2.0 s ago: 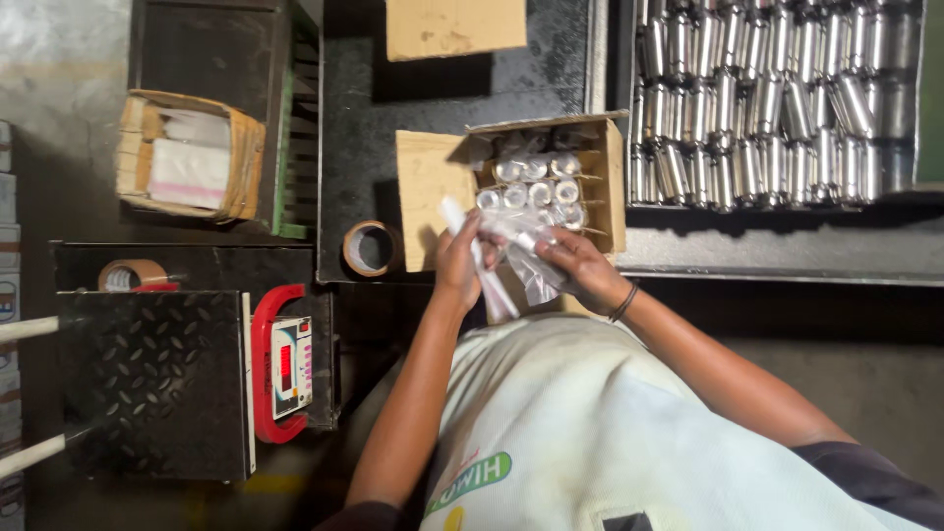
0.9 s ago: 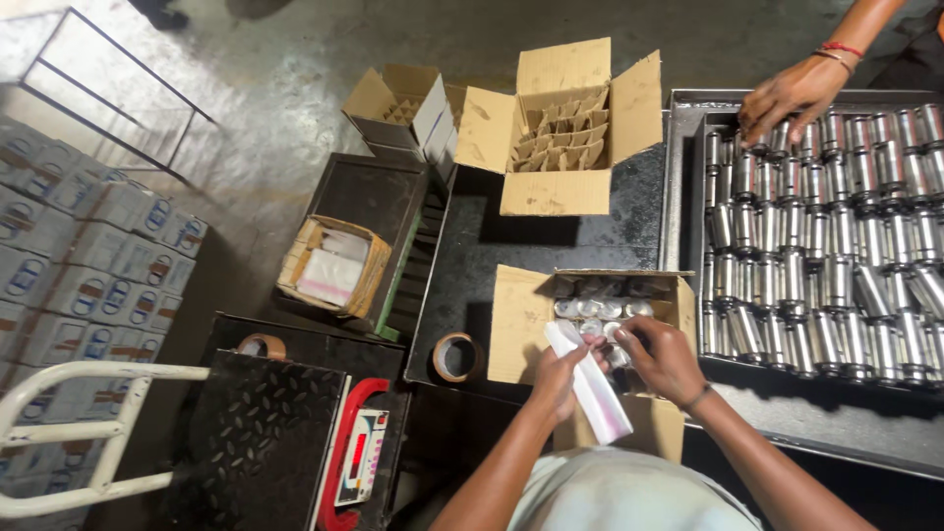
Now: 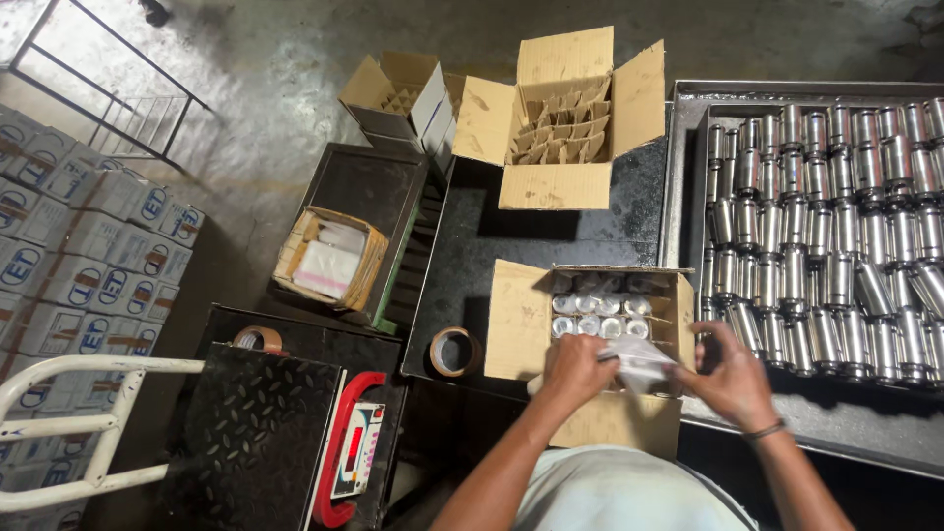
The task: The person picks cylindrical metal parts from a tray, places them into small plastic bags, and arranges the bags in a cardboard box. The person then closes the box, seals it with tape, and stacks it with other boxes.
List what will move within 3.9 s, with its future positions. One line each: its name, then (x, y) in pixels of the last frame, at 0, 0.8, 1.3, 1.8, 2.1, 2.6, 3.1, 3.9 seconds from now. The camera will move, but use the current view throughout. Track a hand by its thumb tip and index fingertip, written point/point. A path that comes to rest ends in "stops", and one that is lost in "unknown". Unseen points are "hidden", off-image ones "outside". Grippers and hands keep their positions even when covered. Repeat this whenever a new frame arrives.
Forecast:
thin stack of pink-striped plastic bags: (568, 369) (559, 385) (553, 394) (578, 394) (594, 393) (607, 385) (597, 377) (603, 386)
small clear plastic bag: (637, 361) (628, 354) (617, 398) hidden hidden hidden hidden hidden
shiny metal cylinder: hidden (664, 382) (624, 400) hidden hidden hidden hidden hidden
small clear plastic bag: hidden hidden hidden hidden hidden hidden (682, 408) (656, 363)
left hand: (626, 361)/(615, 361) (635, 377)/(644, 369) (569, 363)/(570, 369) (577, 364)/(583, 354) (601, 360)/(604, 341) (609, 361)/(617, 332) (634, 368)/(633, 368) (640, 359)/(624, 367)
right hand: (678, 366)/(692, 332) (679, 392)/(672, 373) (618, 415)/(623, 395) (611, 391)/(627, 378) (642, 369)/(652, 364) (676, 363)/(675, 361) (689, 378)/(690, 385) (776, 358)/(774, 372)

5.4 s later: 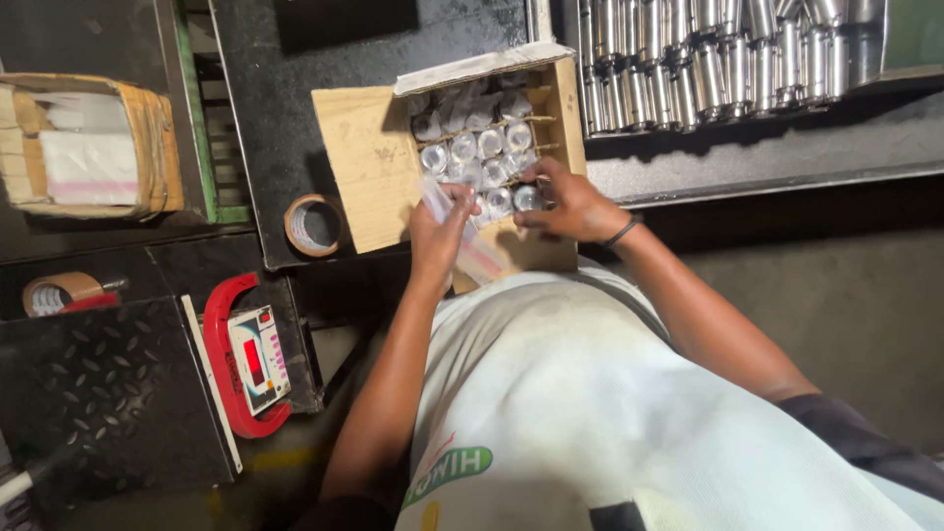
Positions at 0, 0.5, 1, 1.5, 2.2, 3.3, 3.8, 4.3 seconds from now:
thin stack of pink-striped plastic bags: (460, 236) (504, 194) (512, 174) (522, 145) (536, 189) hidden hidden hidden
shiny metal cylinder: hidden hidden hidden (589, 163) (549, 189) hidden hidden hidden
left hand: (465, 193)/(468, 194) (495, 174)/(507, 168) (513, 186)/(493, 208) (527, 158)/(514, 180) (479, 203)/(490, 209) (87, 156)/(73, 112) (106, 148)/(108, 137) (124, 162)/(118, 142)
right hand: (528, 209)/(536, 173) (522, 190)/(530, 180) (565, 166)/(584, 129) (617, 158)/(594, 165) (563, 203)/(551, 179) (590, 178)/(608, 159) (600, 191)/(620, 176) (604, 195)/(621, 178)

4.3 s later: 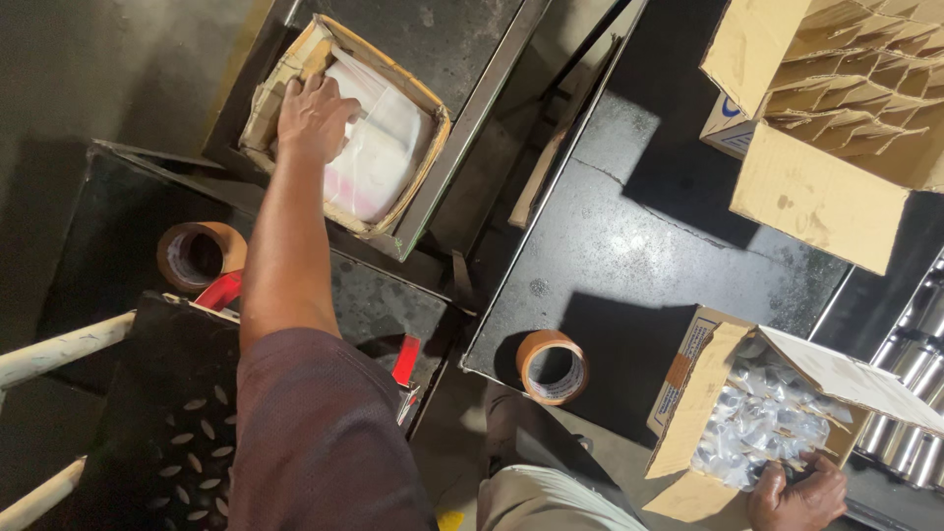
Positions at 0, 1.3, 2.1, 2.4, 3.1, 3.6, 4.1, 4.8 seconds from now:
thick stack of pink-striped plastic bags: (369, 155) (369, 166) (365, 159) (360, 158) (376, 84) (808, 376) (904, 484) outside
left hand: (342, 139)/(352, 119) (327, 157)/(343, 124) (303, 135)/(309, 127) (297, 128)/(297, 119) (283, 126)/(268, 121) (671, 365)/(678, 356) (766, 458)/(752, 425) outside/(780, 429)
right hand: (775, 467)/(800, 465) (777, 465)/(803, 467) (768, 467)/(797, 460) (758, 464)/(790, 456) (744, 454)/(776, 450) (747, 462)/(777, 441) (870, 507)/(855, 428) outside/(838, 467)

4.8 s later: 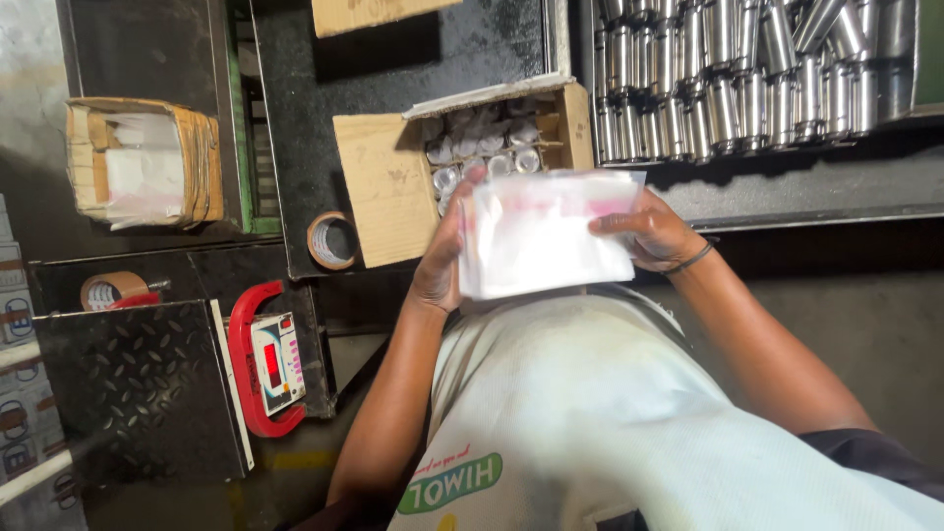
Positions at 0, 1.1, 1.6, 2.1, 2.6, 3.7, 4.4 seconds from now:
thick stack of pink-striped plastic bags: (549, 233) (562, 271) (569, 271) (572, 268) (499, 215) (531, 227) (489, 185)
small clear plastic bag: hidden hidden hidden hidden hidden (554, 198) (535, 201)
left hand: (469, 245)/(483, 177) (524, 284)/(514, 224) (526, 277)/(515, 239) (503, 278)/(522, 246) (479, 160)/(489, 141) (518, 199)/(527, 186) (525, 192)/(509, 193)
right hand: (592, 232)/(568, 180) (608, 264)/(586, 217) (616, 272)/(590, 222) (629, 273)/(598, 251) (557, 287)/(536, 236) (566, 183)/(564, 186) (622, 176)/(655, 147)

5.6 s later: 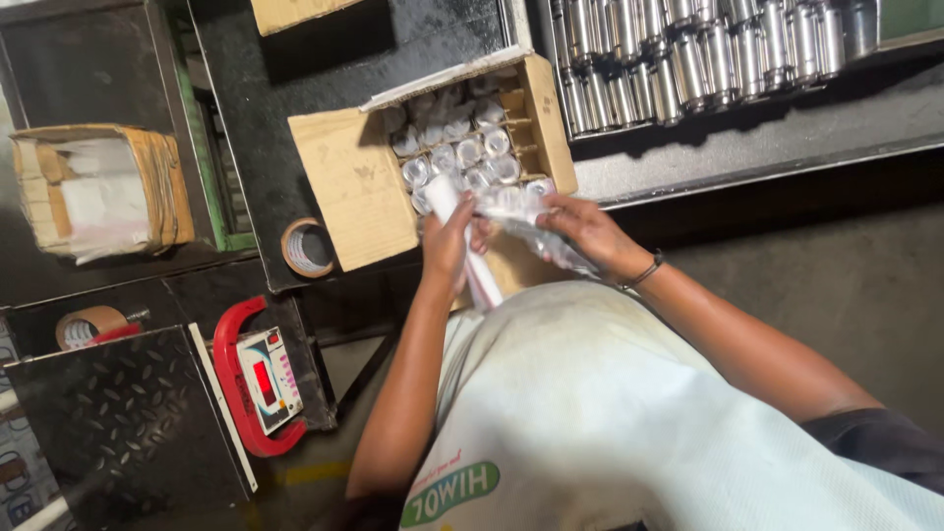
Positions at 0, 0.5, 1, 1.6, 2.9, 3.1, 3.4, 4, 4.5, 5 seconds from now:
thick stack of pink-striped plastic bags: (463, 242) (465, 249) (498, 167) (469, 174) (485, 220) (471, 211) (469, 168) (483, 173) (464, 236) (461, 246)
small clear plastic bag: (534, 233) (533, 167) hidden hidden (534, 164) stops
shiny metal cylinder: (552, 240) (533, 167) hidden hidden (534, 164) stops
small clear plastic bag: hidden hidden (538, 183) (520, 173) (525, 134) stops
shiny metal cylinder: hidden hidden hidden (589, 44) (525, 134) stops
small clear plastic bag: hidden hidden hidden hidden hidden (546, 192) (502, 156) (467, 136) (507, 109) (518, 103)
shiny metal cylinder: hidden hidden hidden hidden hidden hidden hidden (546, 164) (516, 108) (518, 103)
left hand: (471, 192)/(478, 198) (469, 222)/(469, 206) (526, 176)/(519, 173) (495, 164)/(483, 183) (468, 192)/(474, 175) (496, 173)/(495, 171) (490, 171)/(483, 176) (509, 163)/(510, 164) (459, 184)/(467, 192) (463, 211)/(469, 200)
right hand: (540, 211)/(532, 194) (529, 176)/(526, 139) (543, 185)/(548, 157) (601, 57)/(609, 82) (502, 177)/(510, 164) (545, 167)/(555, 157) (577, 131)/(589, 92) (583, 156)/(576, 151) (525, 126)/(522, 105) (501, 139)/(502, 106)

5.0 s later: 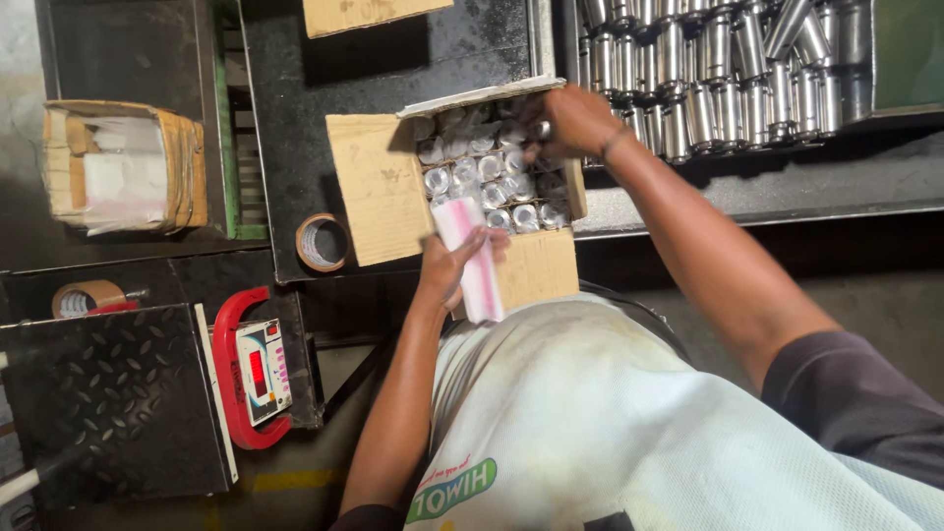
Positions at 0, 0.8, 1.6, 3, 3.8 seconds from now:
thick stack of pink-striped plastic bags: (470, 258) (476, 190) (519, 225) (444, 273) (426, 288)
small clear plastic bag: hidden (449, 169) (510, 189) (524, 85) (548, 107)
shiny metal cylinder: hidden hidden (547, 196) (545, 94) (553, 110)
left hand: (477, 225)/(482, 216) (502, 197)/(487, 199) (518, 243)/(528, 221) (462, 231)/(466, 245) (447, 247)/(450, 266)
right hand: (520, 161)/(524, 131) (603, 137)/(634, 106) (559, 206)/(568, 198) (539, 100)/(558, 82) (546, 110)/(565, 90)

